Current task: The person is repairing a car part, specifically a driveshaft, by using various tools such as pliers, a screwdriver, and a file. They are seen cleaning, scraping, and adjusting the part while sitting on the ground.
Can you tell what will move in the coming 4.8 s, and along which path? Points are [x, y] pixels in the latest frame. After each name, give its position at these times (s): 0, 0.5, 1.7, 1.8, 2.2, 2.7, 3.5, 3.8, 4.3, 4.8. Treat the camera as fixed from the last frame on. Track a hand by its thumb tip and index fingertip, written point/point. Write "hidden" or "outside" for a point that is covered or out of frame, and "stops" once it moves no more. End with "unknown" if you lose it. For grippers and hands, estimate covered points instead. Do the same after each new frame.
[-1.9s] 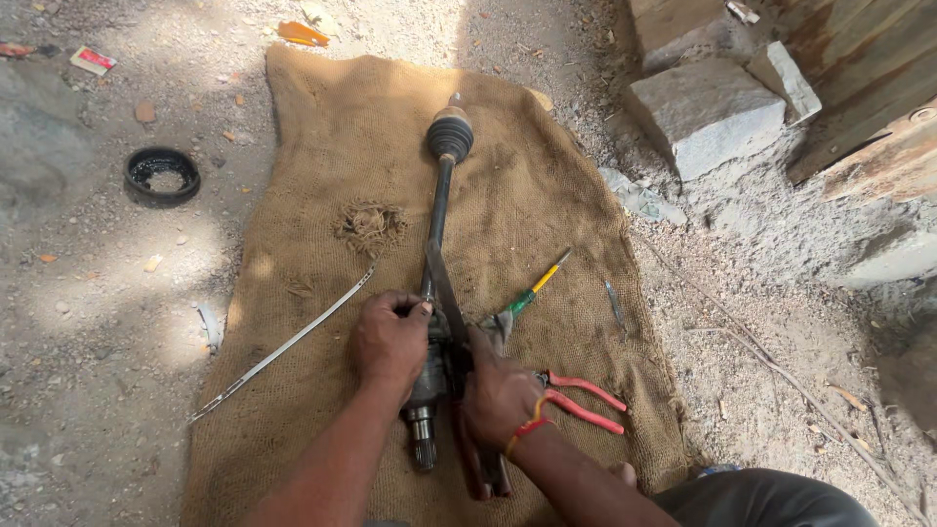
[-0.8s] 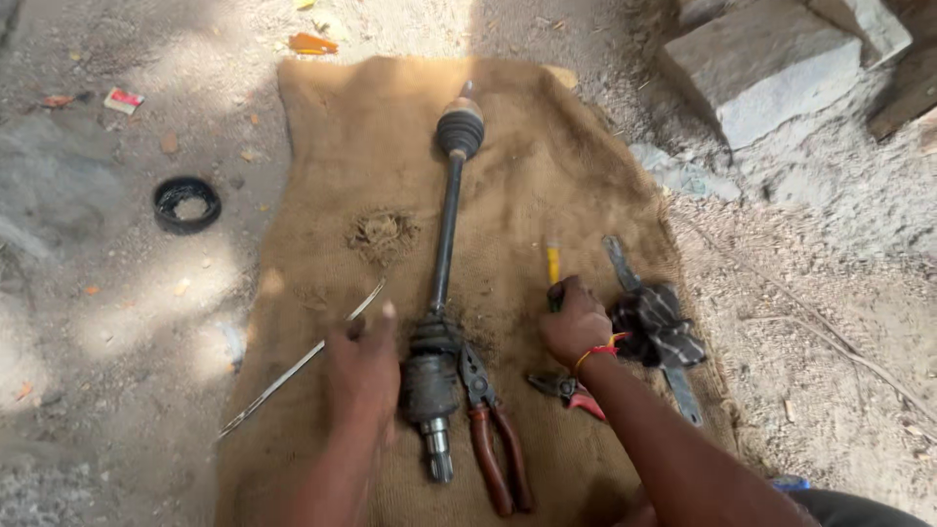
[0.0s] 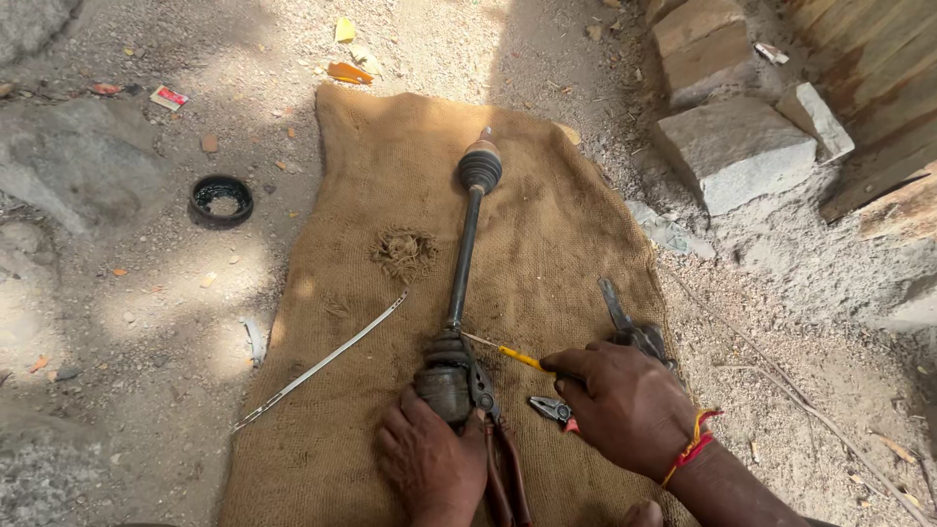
driveshaft with rubber boots: [457, 305] [456, 306] [458, 304] [456, 304] [456, 305] [455, 304] [466, 301] [457, 303] [471, 309] [473, 288]
yellow and green screwdriver: [534, 363] [532, 366] [522, 378] [516, 358] [488, 343] [484, 389] [480, 392] [491, 373] [474, 393] [467, 378]
left hand: [482, 417]/[400, 393] [482, 418]/[398, 394] [481, 419]/[400, 389] [483, 420]/[403, 392] [480, 415]/[403, 391] [477, 412]/[404, 388] [472, 432]/[414, 383] [453, 430]/[415, 399] [453, 406]/[439, 405] [443, 394]/[439, 379]
right hand: [562, 378]/[551, 364] [558, 377]/[547, 366] [537, 394]/[529, 371] [550, 395]/[534, 368] [514, 363]/[522, 362] [491, 414]/[496, 389] [476, 415]/[480, 380] [509, 369]/[493, 356] [464, 411]/[482, 376] [460, 397]/[494, 371]

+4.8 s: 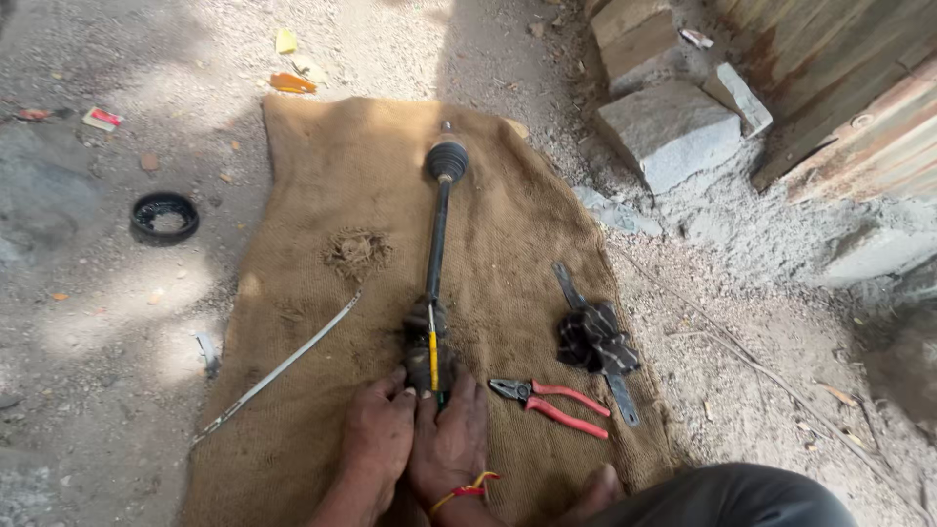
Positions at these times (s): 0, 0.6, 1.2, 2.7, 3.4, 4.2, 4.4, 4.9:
driveshaft with rubber boots: [433, 287] [439, 288] [444, 297] [439, 274] [447, 271] [442, 283] [437, 283] [431, 276]
yellow and green screwdriver: [435, 375] [506, 368] [493, 368] [506, 403] stops
dark striped rag: [596, 340] [596, 340] [596, 340] [596, 340] [596, 340] [596, 340] [588, 348] [617, 299]
left hand: [409, 391]/[406, 378] [451, 395]/[398, 380] [461, 420]/[407, 390] [472, 431]/[456, 408] [495, 421]/[482, 404] [482, 422]/[474, 410] [476, 424]/[468, 415] [446, 422]/[412, 404]
right hand: [425, 393]/[459, 366] [482, 394]/[500, 371] [506, 400]/[501, 366] [410, 284]/[423, 271] [441, 270]/[422, 253] [459, 260]/[481, 253] [563, 341]/[571, 298] [623, 287]/[612, 277]

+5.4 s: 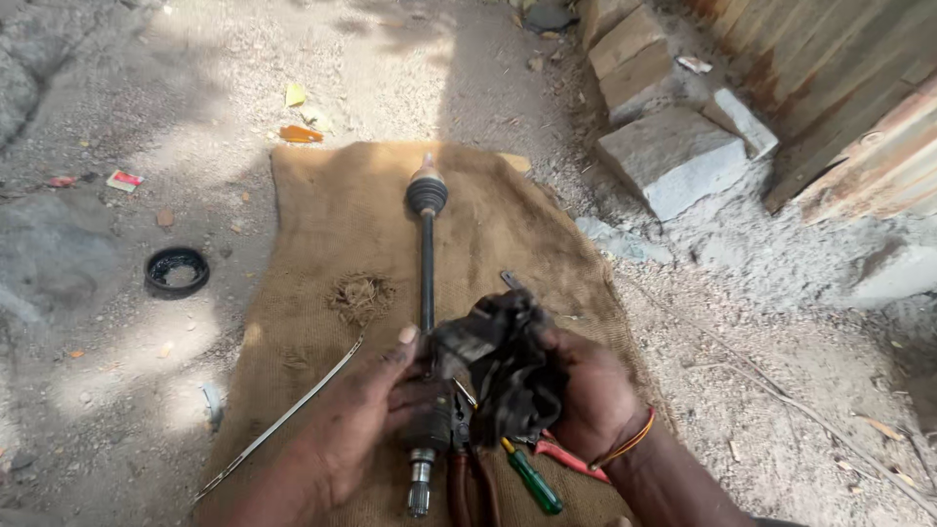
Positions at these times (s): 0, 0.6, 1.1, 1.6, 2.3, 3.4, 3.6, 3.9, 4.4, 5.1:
dark striped rag: [501, 366] [416, 334] [557, 346] [392, 379] [469, 439] [243, 306] [242, 290] [316, 392] [310, 409] [291, 393]
left hand: [409, 324]/[438, 350] [379, 295]/[396, 306] [388, 313]/[397, 331] [441, 371]/[457, 376] [442, 385]/[456, 380] [235, 261]/[247, 255] [306, 313]/[296, 312] [304, 361]/[295, 349] [345, 336]/[327, 323] [408, 340]/[417, 355]
right hand: [547, 328]/[502, 319] [509, 332]/[491, 332] [603, 281]/[570, 297] [433, 391]/[425, 348] [529, 343]/[456, 376] [501, 415]/[512, 407] [495, 442]/[513, 429] [503, 442]/[508, 430] [516, 368]/[524, 360] [418, 335]/[445, 349]

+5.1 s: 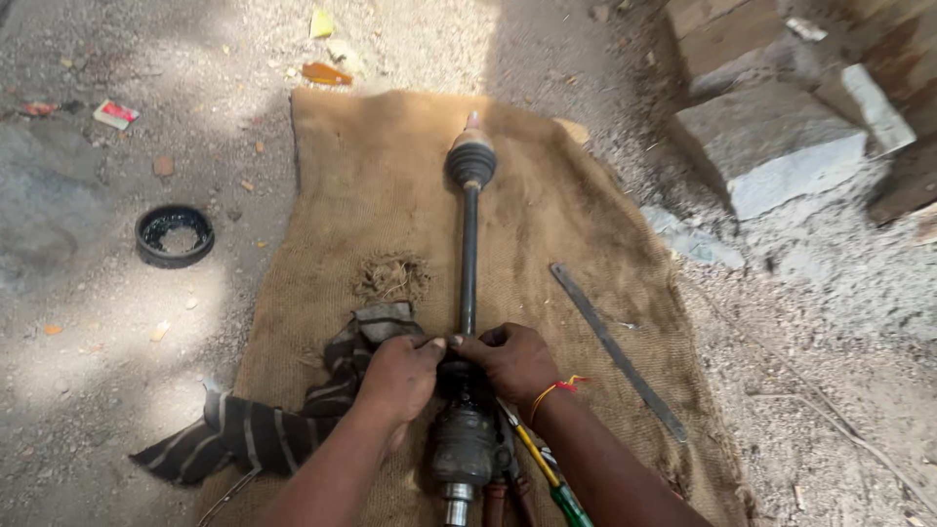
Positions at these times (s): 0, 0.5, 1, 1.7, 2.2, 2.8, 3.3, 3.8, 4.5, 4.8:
driveshaft with rubber boots: [467, 313] [475, 315] [475, 321] [487, 323] [496, 318] [463, 319] [458, 321] [447, 324] stops
flat hacksaw blade: [618, 353] [618, 353] [618, 353] [618, 353] [618, 353] [618, 353] [607, 338] [597, 352] [484, 340] [452, 324]
left hand: [441, 344]/[448, 359] [470, 367]/[461, 358] [484, 372]/[475, 361] [502, 391]/[469, 353] [480, 340]/[479, 356] [451, 350]/[444, 337] [451, 345]/[435, 356] [439, 348]/[433, 343] [435, 340]/[420, 336] [430, 338]/[426, 338]
right hand: [455, 340]/[482, 354] [492, 349]/[481, 345] [505, 349]/[485, 336] [468, 353]/[477, 337] [520, 352]/[475, 327] [455, 376]/[453, 334] [612, 339]/[640, 322] [601, 376]/[619, 369] [506, 368]/[498, 326] [468, 346]/[458, 304]

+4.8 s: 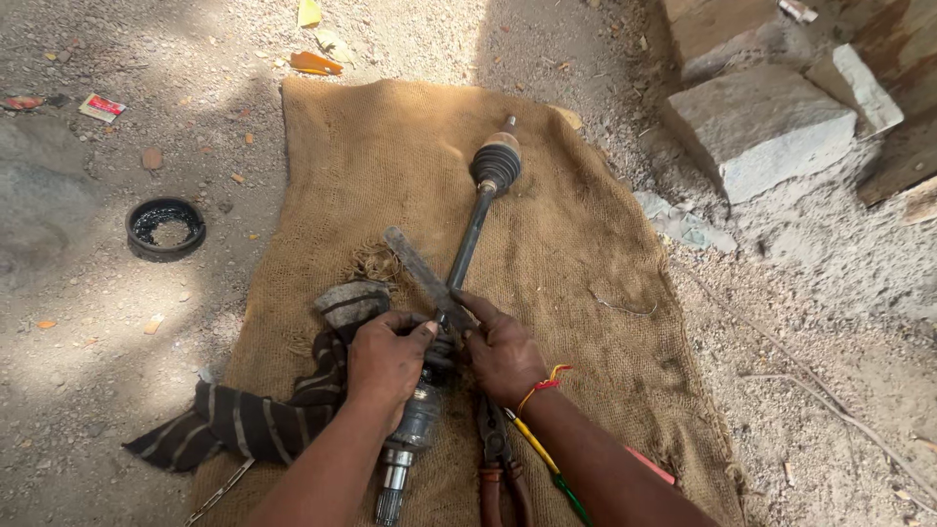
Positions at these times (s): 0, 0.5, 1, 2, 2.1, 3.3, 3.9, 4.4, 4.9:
flat hacksaw blade: [454, 309] [461, 328] [461, 334] [452, 334] [458, 331] [453, 330] [456, 336] [452, 333] [452, 330]
left hand: [432, 325]/[427, 325] [432, 327]/[431, 328] [432, 327]/[429, 329] [427, 326]/[422, 327] [430, 329]/[425, 332] [432, 332]/[426, 334] [420, 334]/[409, 337] [435, 362]/[428, 335] [440, 364]/[423, 342]
right hand: [469, 333]/[459, 292] [478, 354]/[469, 316] [481, 366]/[471, 328] [470, 366]/[461, 330] [477, 365]/[467, 326] [466, 356]/[455, 315] [481, 370]/[463, 330] [471, 372]/[454, 324] [470, 358]/[464, 316]

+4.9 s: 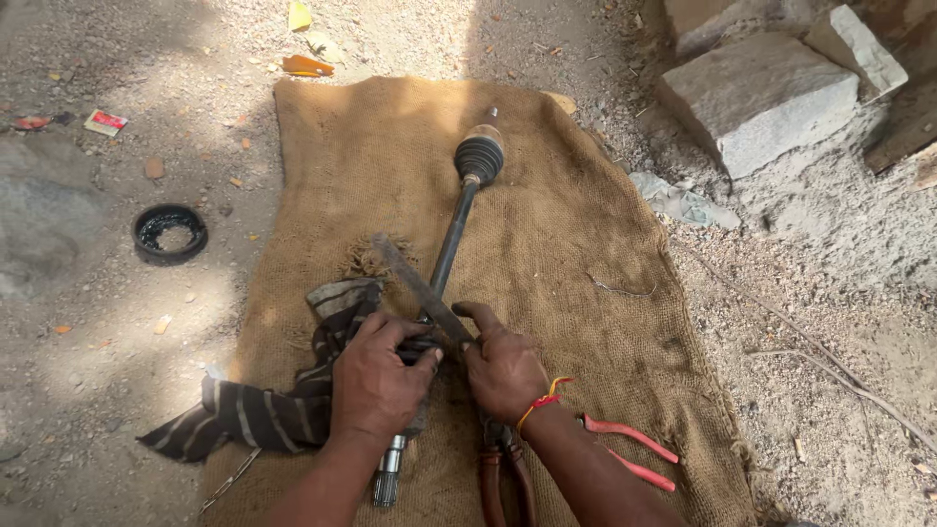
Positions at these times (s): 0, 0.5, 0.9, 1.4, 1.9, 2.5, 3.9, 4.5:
flat hacksaw blade: [445, 318] [435, 313] [411, 302] [429, 325] [435, 327] [437, 325] [428, 312] [424, 326]
left hand: [437, 352]/[420, 331] [432, 353]/[411, 333] [429, 359]/[412, 333] [429, 357]/[408, 334] [434, 354]/[411, 332] [430, 353]/[406, 334] [424, 340]/[401, 316] [418, 358]/[398, 337]
right hand: [468, 345]/[462, 305] [452, 330]/[437, 291] [431, 316]/[413, 283] [454, 347]/[438, 313] [462, 353]/[439, 311] [454, 351]/[446, 314] [454, 338]/[435, 298] [435, 344]/[421, 318]

